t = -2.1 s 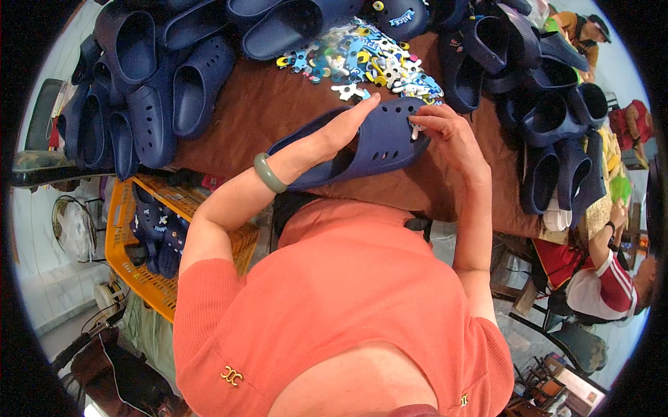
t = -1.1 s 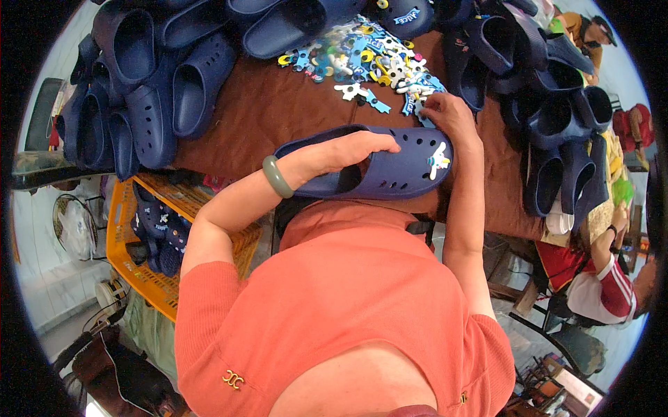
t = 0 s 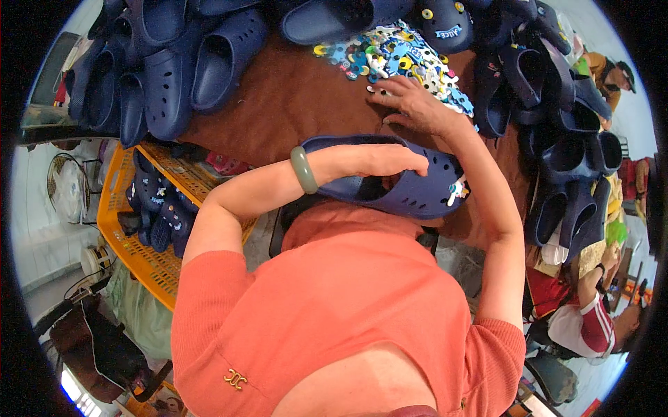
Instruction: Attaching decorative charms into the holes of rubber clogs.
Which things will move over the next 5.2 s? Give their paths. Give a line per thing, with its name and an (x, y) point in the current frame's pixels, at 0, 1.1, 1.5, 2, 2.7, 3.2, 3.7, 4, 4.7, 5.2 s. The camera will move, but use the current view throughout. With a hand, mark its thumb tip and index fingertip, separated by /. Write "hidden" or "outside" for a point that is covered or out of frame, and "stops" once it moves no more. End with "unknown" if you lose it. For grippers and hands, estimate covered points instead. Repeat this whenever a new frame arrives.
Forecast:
navy rubber clog: (386, 177) (387, 164) (389, 148) (388, 148) (388, 147) (388, 147) (388, 149) (383, 152) stops
white rabbit charm: (458, 190) (458, 168) (456, 138) (455, 139) (455, 139) (453, 138) (455, 138) (453, 149) hidden hidden
round yellow charm: hidden (445, 85) (435, 170) (429, 168) (424, 169) (420, 166) (421, 165) (426, 174) (425, 179) (425, 181)
left hand: (417, 172)/(419, 181) (417, 150)/(419, 162) (416, 125)/(424, 136) (414, 125)/(421, 136) (415, 126)/(422, 137) (417, 126)/(424, 138) (419, 129)/(422, 142) (421, 137)/(424, 152) (421, 141)/(420, 156) (421, 144)/(421, 159)
right hand: (392, 110)/(376, 93) (448, 86)/(448, 81) (446, 176)/(450, 169) (436, 174)/(441, 164) (424, 177)/(433, 175) (421, 174)/(428, 171) (418, 172)/(429, 165) (448, 134)/(454, 126) (385, 88)/(379, 76) (396, 84)/(392, 74)

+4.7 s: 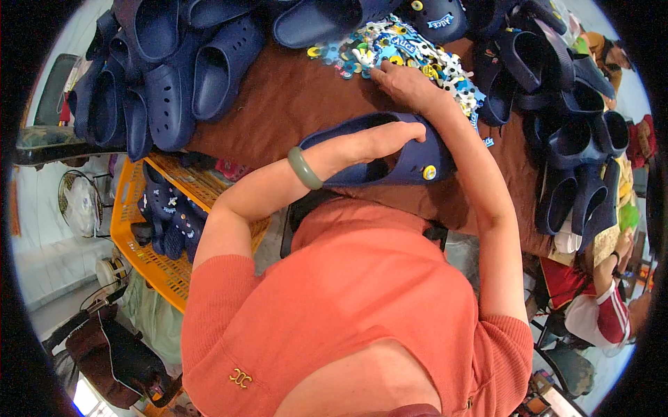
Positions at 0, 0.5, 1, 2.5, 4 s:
navy rubber clog: (381, 151) (383, 152) (387, 149) (394, 144) (383, 142)
small blue and pink charm: hidden (384, 69) (414, 153) (412, 167) (415, 161)
left hand: (422, 135)/(422, 150) (422, 138)/(423, 153) (417, 118)/(422, 132) (406, 165)/(384, 167) (404, 166)/(407, 152)
right hand: (383, 84)/(376, 73) (394, 80)/(388, 70) (417, 160)/(420, 153) (410, 176)/(417, 168) (441, 83)/(440, 78)

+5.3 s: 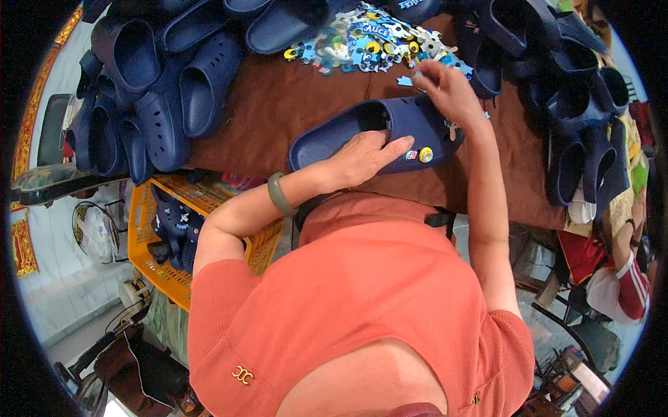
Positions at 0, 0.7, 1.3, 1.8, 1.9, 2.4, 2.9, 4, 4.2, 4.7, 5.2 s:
white rabbit charm: (452, 128) hidden hidden hidden hidden hidden hidden (459, 144) (461, 145) hidden hidden
round yellow charm: (426, 155) (427, 158) (429, 158) (428, 158) (428, 157) (429, 157) (430, 167) stops
small blue and pink charm: (416, 73) (422, 109) (422, 97) (419, 105) (421, 106) hidden hidden (430, 113) (432, 114) hidden hidden
small pale figure charm: hidden hidden hidden hidden hidden hidden hidden (407, 57) (406, 69) (414, 105) (414, 103)
left hand: (407, 142)/(393, 151) (414, 113)/(426, 120) (414, 123)/(426, 115) (412, 112)/(424, 111) (412, 110)/(424, 113) (414, 116)/(426, 118) (402, 114)/(414, 116) (402, 100)/(414, 111) (403, 99)/(416, 110) (402, 100)/(412, 105) (402, 100)/(411, 107)
right hand: (415, 79)/(414, 72) (427, 115)/(428, 106) (424, 101)/(424, 97) (421, 107)/(424, 99) (422, 112)/(426, 102) (418, 104)/(422, 100) (414, 120)/(404, 107) (413, 65)/(411, 62) (414, 73)/(409, 69) (428, 112)/(418, 100) (428, 113)/(423, 101)

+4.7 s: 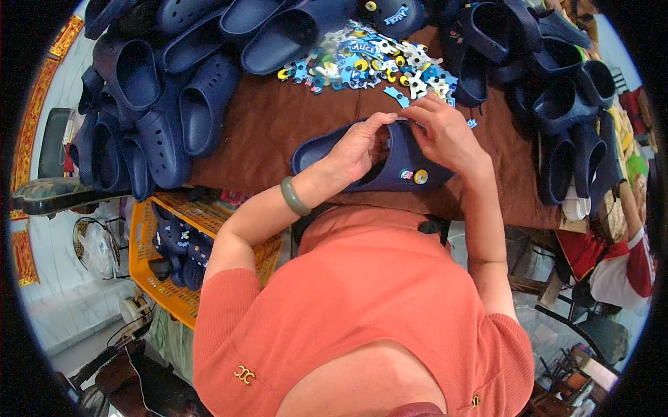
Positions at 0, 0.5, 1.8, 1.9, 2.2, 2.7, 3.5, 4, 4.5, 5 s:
navy rubber clog: (376, 156) (376, 156) (380, 156) (377, 154) (449, 87) (549, 36) (540, 28) (533, 81) stops
navy rubber clog: (563, 105) (563, 105) (563, 105) (563, 105) (563, 105) (563, 105) (563, 105) (563, 105) (573, 108) (578, 121)
white rabbit charm: hidden hidden (461, 145) (467, 126) (487, 44) hidden hidden hidden (554, 55) (554, 55)
round yellow charm: (421, 177) (422, 178) (421, 179) (421, 179) (481, 111) (583, 37) hidden hidden (558, 88) (558, 88)
small blue and pink charm: (406, 174) (407, 175) (407, 178) (404, 175) (459, 124) hidden hidden hidden hidden hidden
small blue and pink charm: hidden hidden hidden (419, 125) (427, 57) outside hidden hidden (530, 56) (530, 56)
small pale figure charm: (401, 118) (401, 116) (407, 123) (406, 122) (413, 67) outside hidden hidden (524, 59) (524, 59)
left hand: (389, 114)/(400, 119) (389, 115)/(399, 120) (401, 128)/(418, 139) (400, 123)/(416, 131) (415, 81)/(446, 79) (358, 90)/(351, 57) (353, 87)/(344, 55) (351, 86)/(342, 55) unknown
right hand: (414, 124)/(404, 113) (415, 125)/(410, 114) (415, 140)/(416, 123) (429, 147)/(436, 127) (413, 160)/(478, 123) (549, 58)/(562, 49) (575, 53)/(573, 63) (559, 108)/(577, 120) (570, 124)/(586, 124) (570, 137)/(585, 127)

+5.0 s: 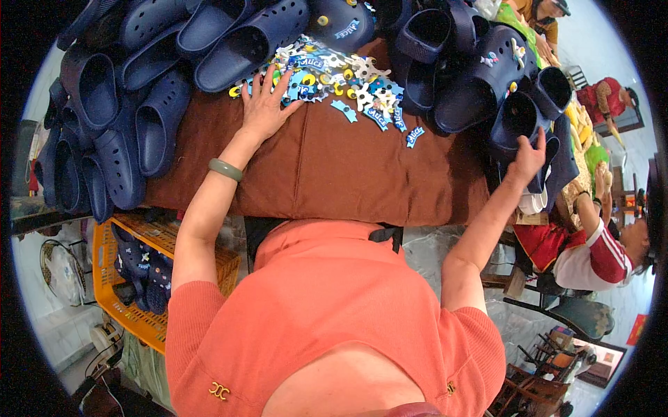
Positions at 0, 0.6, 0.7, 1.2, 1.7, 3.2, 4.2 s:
navy rubber clog: (519, 122) (491, 148) (494, 154) (343, 128) (297, 178) (299, 160) (311, 194)
white rabbit charm: hidden hidden hidden hidden hidden (369, 99) (372, 176)
left hand: (298, 101)/(291, 71) (423, 171)/(441, 146) (432, 163)/(443, 140) (333, 112)/(321, 67) (282, 157)/(300, 135) (286, 141)/(315, 134) (314, 170)/(343, 170)
right hand: (523, 137)/(538, 126) (520, 175)/(544, 162) (525, 191)/(548, 172) (353, 190)/(381, 133) (384, 109)/(384, 98) (374, 106)/(374, 95) (373, 181)/(379, 174)

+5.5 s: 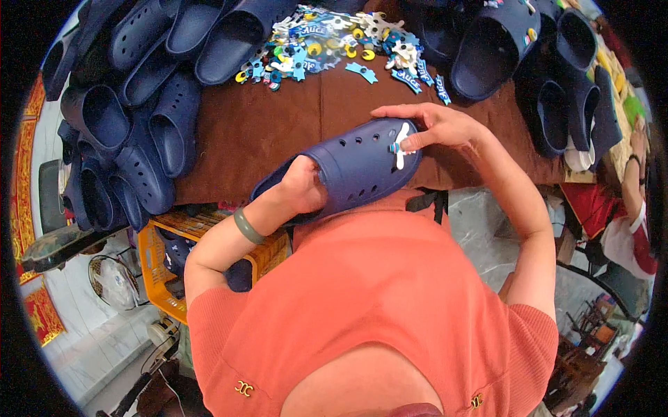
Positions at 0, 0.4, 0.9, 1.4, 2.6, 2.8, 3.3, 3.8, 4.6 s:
navy rubber clog: (342, 170) (343, 169) (341, 169) hidden (341, 171) (340, 168) (344, 169) (340, 166) (339, 149)
white rabbit charm: (400, 146) (403, 152) (400, 146) (410, 136) (404, 143) (407, 149) (408, 153) (410, 148) (401, 115)
right hand: (405, 154)/(375, 117) (406, 161)/(379, 121) (414, 157)/(402, 142) (422, 153)/(413, 131) (409, 152)/(415, 148) (408, 154)/(412, 118) (404, 155)/(404, 113) (405, 154)/(405, 114) (386, 72)/(382, 64)

